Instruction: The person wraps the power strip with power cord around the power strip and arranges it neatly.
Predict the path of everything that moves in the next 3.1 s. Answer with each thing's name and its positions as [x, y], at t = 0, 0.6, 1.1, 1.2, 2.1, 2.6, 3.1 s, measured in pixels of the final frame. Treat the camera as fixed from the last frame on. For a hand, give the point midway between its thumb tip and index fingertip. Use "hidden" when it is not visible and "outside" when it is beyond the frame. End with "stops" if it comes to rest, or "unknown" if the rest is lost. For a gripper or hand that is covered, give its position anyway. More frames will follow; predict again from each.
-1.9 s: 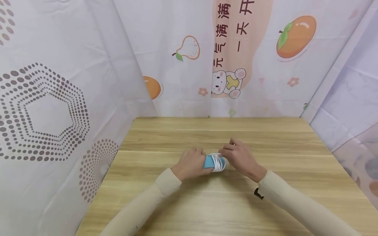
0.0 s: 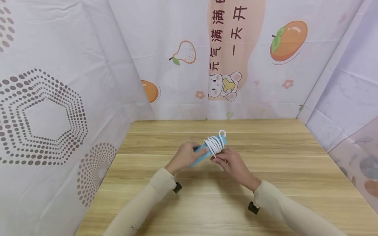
blue power strip with white cord: [210, 149] [213, 154] [214, 167] [215, 170] [214, 172] [213, 175] [212, 175]
left hand: [205, 152] [209, 159] [209, 169] [209, 172] [210, 179] [209, 177] unknown
right hand: [211, 162] [212, 161] [218, 161] [216, 161] [216, 160] [222, 161] unknown

